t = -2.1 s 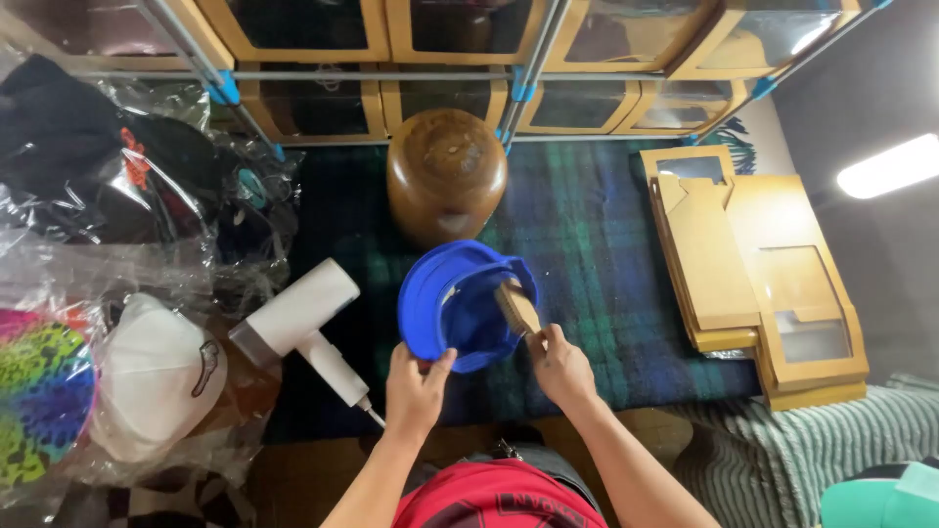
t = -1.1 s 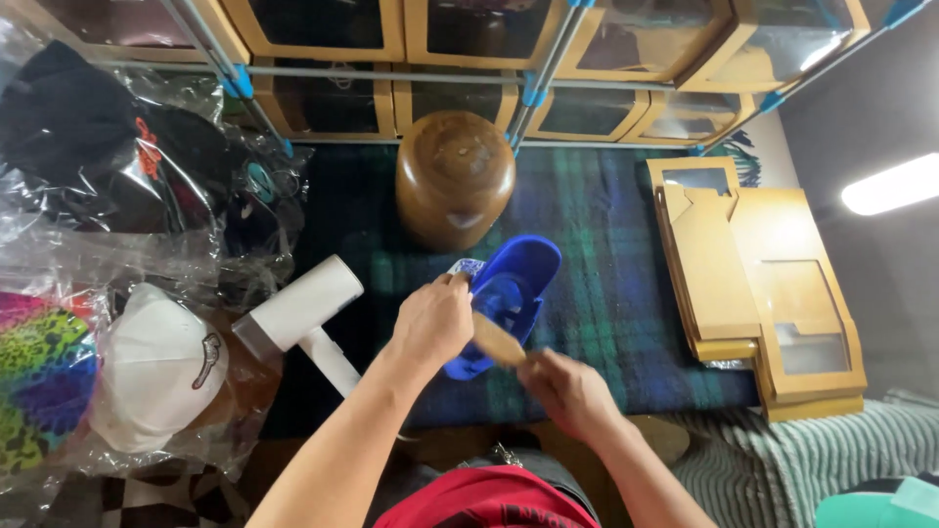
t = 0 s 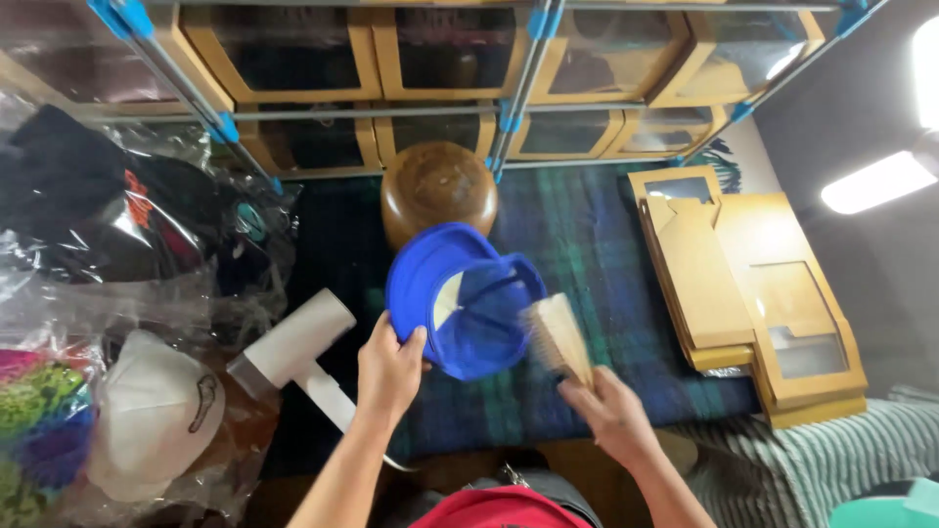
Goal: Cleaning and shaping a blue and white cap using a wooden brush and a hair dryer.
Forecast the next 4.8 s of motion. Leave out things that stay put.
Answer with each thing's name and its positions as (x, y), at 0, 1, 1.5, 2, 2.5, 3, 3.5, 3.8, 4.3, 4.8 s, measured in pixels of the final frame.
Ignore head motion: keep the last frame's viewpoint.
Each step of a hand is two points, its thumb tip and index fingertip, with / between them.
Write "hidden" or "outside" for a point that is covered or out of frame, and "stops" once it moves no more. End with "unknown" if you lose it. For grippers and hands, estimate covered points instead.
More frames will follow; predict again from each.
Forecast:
blue and white mesh cap: (461, 301) (480, 343) (481, 353) (467, 342) (475, 358) (465, 339) (473, 344) (477, 355) (459, 361) (478, 358)
wooden brush: (562, 345) (552, 257) (522, 317) (509, 306) (506, 338) (461, 362) (459, 364) (516, 332) (471, 352) (516, 337)
left hand: (419, 326)/(415, 331) (431, 391)/(434, 392) (446, 400)/(440, 418) (441, 396)/(438, 413) (448, 402)/(447, 396) (449, 400)/(447, 408) (452, 402)/(454, 408) (446, 401)/(435, 423) stops
right hand: (567, 384)/(588, 402) (540, 307)/(573, 325) (543, 341)/(547, 346) (529, 326)/(530, 318) (523, 370)/(512, 352) (483, 385)/(465, 365) (489, 395)/(462, 381) (532, 359)/(515, 336) (505, 375)/(477, 354) (527, 364)/(515, 345)

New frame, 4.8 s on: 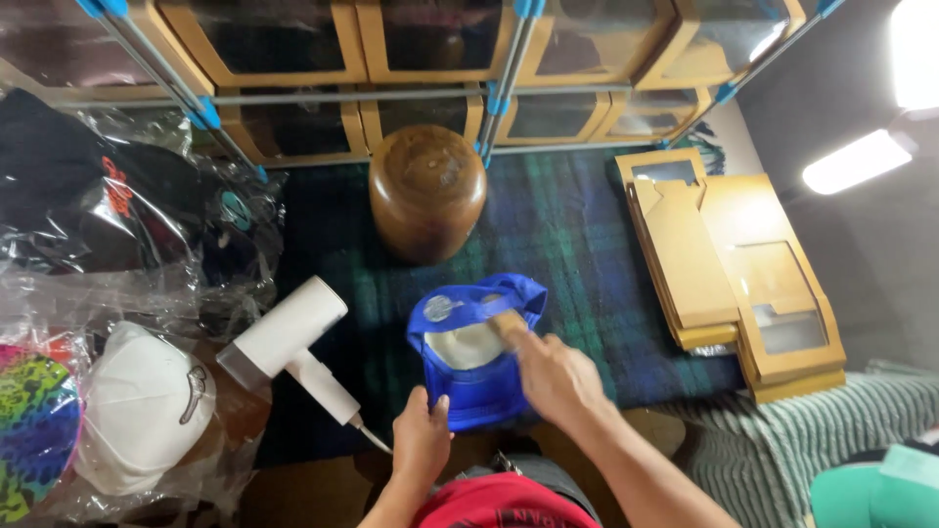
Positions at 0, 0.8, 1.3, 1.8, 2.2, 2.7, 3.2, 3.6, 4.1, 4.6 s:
blue and white mesh cap: (475, 349) (463, 347) (455, 346) (462, 333) (452, 334) (450, 334) (443, 325) (447, 331) (455, 329) (458, 328)
wooden brush: (512, 329) (491, 357) (522, 321) (516, 327) (470, 358) (508, 321) (467, 376) (493, 336) (479, 338) (514, 339)
left hand: (443, 397)/(434, 416) (447, 400)/(435, 418) (403, 361)/(397, 363) (431, 375)/(433, 370) (417, 365)/(408, 363) (411, 357)/(395, 352) (400, 354)/(392, 357) (400, 358)/(392, 356) (415, 360)/(408, 365) (447, 374)/(399, 346)
right hand: (523, 355)/(511, 337) (517, 366)/(497, 354) (542, 340)/(538, 321) (535, 348)/(526, 333) (492, 381)/(493, 374) (522, 357)/(529, 351) (497, 406)/(498, 402) (516, 363)/(521, 361) (504, 378)/(503, 373) (528, 362)/(538, 367)

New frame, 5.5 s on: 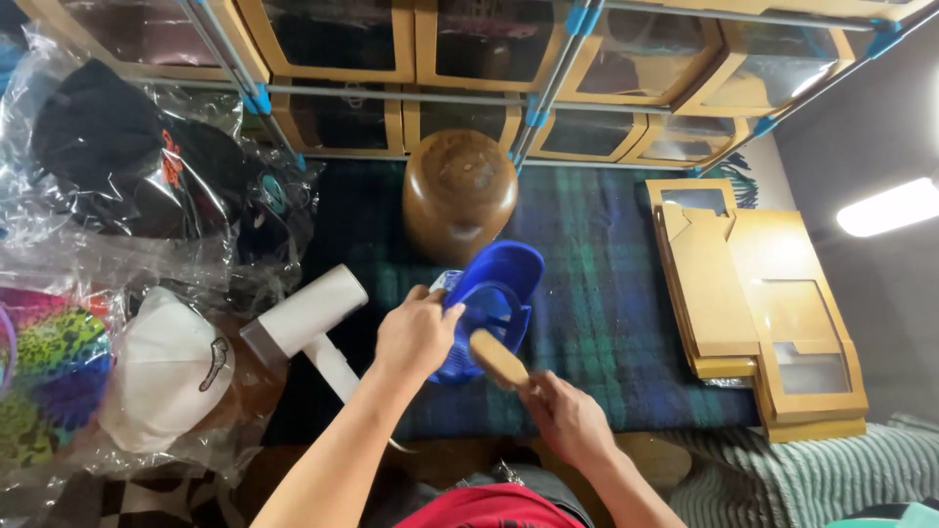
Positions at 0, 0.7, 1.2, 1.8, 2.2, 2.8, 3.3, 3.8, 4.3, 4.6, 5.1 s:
blue and white mesh cap: (489, 305) (500, 314) (504, 311) (482, 319) (492, 347) (472, 317) (469, 349) (475, 351) (469, 241) (477, 208) (468, 221)
wooden brush: (502, 362) (535, 320) (500, 353) (572, 319) (528, 295) (595, 289) (575, 324) (563, 307) stops
left hand: (459, 306)/(446, 305) (475, 297)/(465, 289) (472, 290)/(464, 297) (447, 330)/(434, 308) (467, 377)/(464, 365) (431, 384)/(421, 376) (417, 419)/(426, 400) (412, 318)/(411, 319) (405, 213)/(410, 190) (423, 155)/(433, 136) (408, 156)/(423, 158)
right hand: (526, 395)/(531, 390) (552, 354)/(555, 344) (522, 386)/(525, 379) (580, 362)/(577, 373) (529, 333)/(533, 323) (590, 328)/(587, 334) (575, 347)/(588, 341) (533, 304)/(528, 308) (538, 208)/(531, 191) (516, 150)/(515, 139) (507, 187)/(500, 185)

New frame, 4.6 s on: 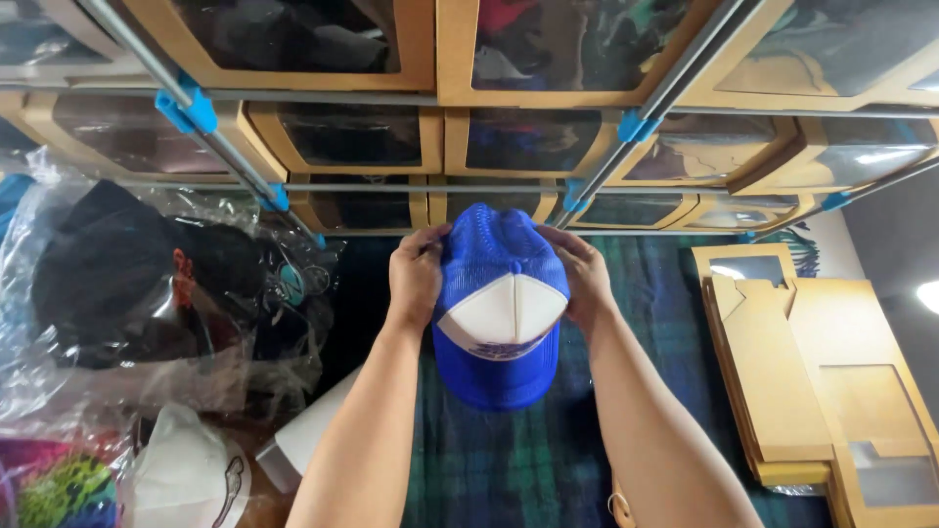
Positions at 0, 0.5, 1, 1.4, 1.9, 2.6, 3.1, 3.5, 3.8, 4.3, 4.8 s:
blue and white mesh cap: (499, 304) (489, 316) (504, 453) (500, 453) (498, 434) (497, 435) (496, 441) stops
wooden brush: (618, 503) (618, 503) (618, 503) (618, 503) (618, 503) (615, 470) (634, 453) (598, 507) (567, 446) outside (542, 515)
left hand: (438, 246)/(448, 227) (423, 258)/(438, 253) (423, 401)/(434, 379) (440, 495)/(438, 465) (439, 473)/(446, 471) (423, 492)/(409, 475) (518, 511)/(476, 462) stops
right hand: (540, 245)/(538, 230) (529, 273)/(521, 267) (563, 395)/(545, 386) (562, 492)/(555, 456) (546, 480)/(542, 467) (597, 465)/(599, 451) (637, 453)/(633, 423) (605, 462)/(589, 413) (588, 416)/(582, 380) (605, 510)/(588, 467) (567, 432)/(554, 393)

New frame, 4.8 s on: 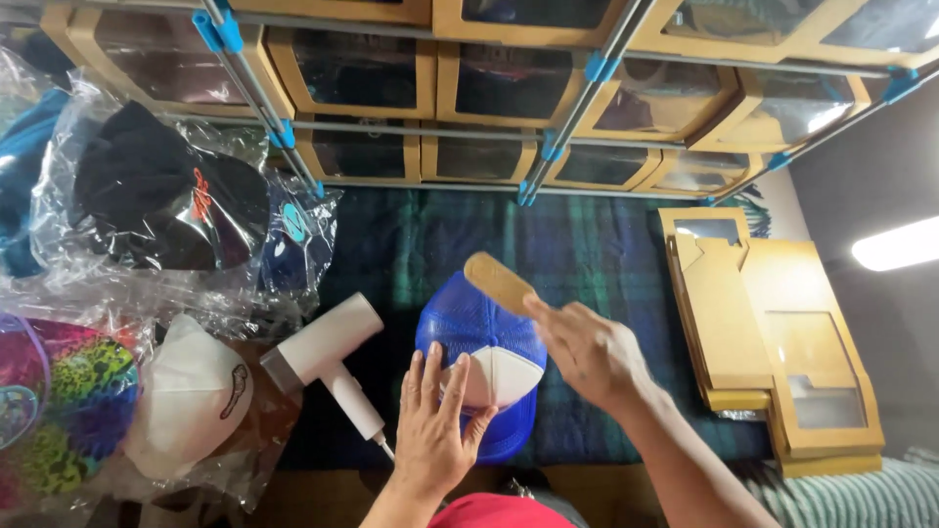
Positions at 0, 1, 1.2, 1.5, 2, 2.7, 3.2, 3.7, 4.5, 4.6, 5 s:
wooden brush: (506, 289) (564, 329) (561, 357) (565, 377) (561, 345) (518, 284) (556, 363) (539, 361) (560, 305) (513, 322) (486, 350)
left hand: (495, 411)/(463, 358) (506, 385)/(468, 337) (506, 388)/(467, 337) (506, 387)/(468, 334) (507, 386)/(468, 334) (504, 385)/(469, 338) (502, 390)/(466, 338) (502, 390)/(465, 339) (496, 380)/(477, 350) (530, 395)/(501, 349) (463, 372)/(456, 336)
right hand: (542, 333)/(532, 298) (577, 368)/(579, 341) (574, 385)/(570, 370) (573, 421)/(576, 392) (572, 369)/(568, 356) (545, 311)/(537, 293) (565, 401)/(566, 376) (553, 408)/(554, 374) (564, 353)/(572, 348) (542, 379)/(542, 360) (482, 405)/(474, 383)

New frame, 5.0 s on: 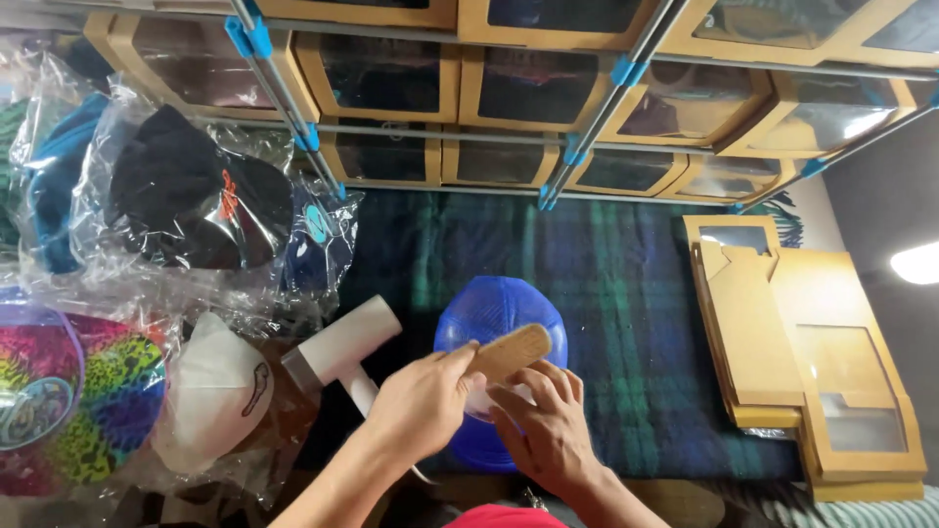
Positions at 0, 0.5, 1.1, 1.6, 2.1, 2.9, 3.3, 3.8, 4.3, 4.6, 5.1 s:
wooden brush: (503, 356) (471, 269) (437, 294) (421, 320) (418, 378) (423, 382) (476, 323) (498, 360) (444, 357) (500, 338) (461, 278)
left hand: (479, 378)/(473, 342) (456, 283)/(439, 283) (412, 308)/(414, 304) (409, 331)/(404, 321) (409, 402)/(406, 380) (418, 409)/(409, 385) (462, 367)/(455, 330) (485, 407)/(479, 367) (438, 407)/(421, 372) (466, 385)/(478, 339) (436, 301)/(434, 283)
right hand: (499, 413)/(491, 389) (498, 409)/(489, 387) (509, 403)/(497, 389) (535, 334)/(524, 324) (509, 300)/(514, 273) (532, 291)/(523, 280) (532, 294)/(527, 282) (534, 291)/(523, 280) (546, 290)/(540, 280) (501, 417)/(495, 404) (507, 423)/(496, 407)

